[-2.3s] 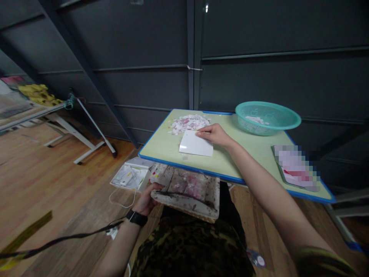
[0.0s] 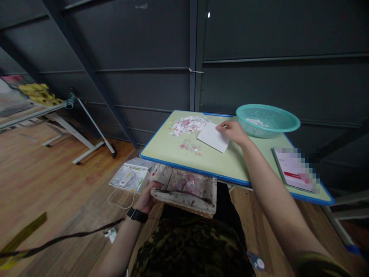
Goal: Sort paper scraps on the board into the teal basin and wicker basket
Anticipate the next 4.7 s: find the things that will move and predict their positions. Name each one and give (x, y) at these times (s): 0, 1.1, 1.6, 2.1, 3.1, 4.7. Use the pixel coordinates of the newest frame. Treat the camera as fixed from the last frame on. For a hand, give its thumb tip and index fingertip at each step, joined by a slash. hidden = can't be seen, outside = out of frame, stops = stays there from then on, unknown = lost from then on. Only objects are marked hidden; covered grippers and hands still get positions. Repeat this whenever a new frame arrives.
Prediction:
white plastic scraper: (213, 138) (208, 153) (207, 155) (207, 160) (204, 157) (197, 136)
right hand: (217, 128)/(218, 131) (207, 144)/(210, 145) (205, 145)/(208, 147) (206, 149)/(208, 150) (203, 149)/(206, 150) (202, 135)/(200, 133)

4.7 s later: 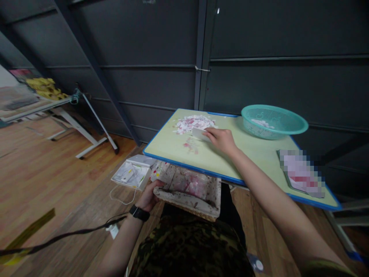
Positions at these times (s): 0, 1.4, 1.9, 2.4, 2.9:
white plastic scraper: (201, 135) (183, 143) (194, 140) (191, 155) (184, 149)
left hand: (164, 185)/(165, 184) (164, 185)/(166, 184) (164, 185)/(166, 184) (166, 186)/(168, 181) (168, 187)/(168, 175)
right hand: (206, 134)/(203, 132) (191, 145)/(186, 143) (201, 138)/(198, 136) (198, 154)/(197, 156) (188, 150)/(189, 153)

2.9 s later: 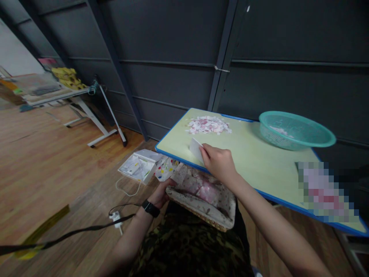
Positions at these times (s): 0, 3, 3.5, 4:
white plastic scraper: (197, 149) (214, 148) (202, 150) (211, 150)
cloth-lined wicker basket: (199, 193) (197, 191) (196, 190) (193, 188)
right hand: (201, 151)/(201, 153) (221, 144)/(218, 142) (211, 151)/(206, 148) (218, 143)/(215, 143)

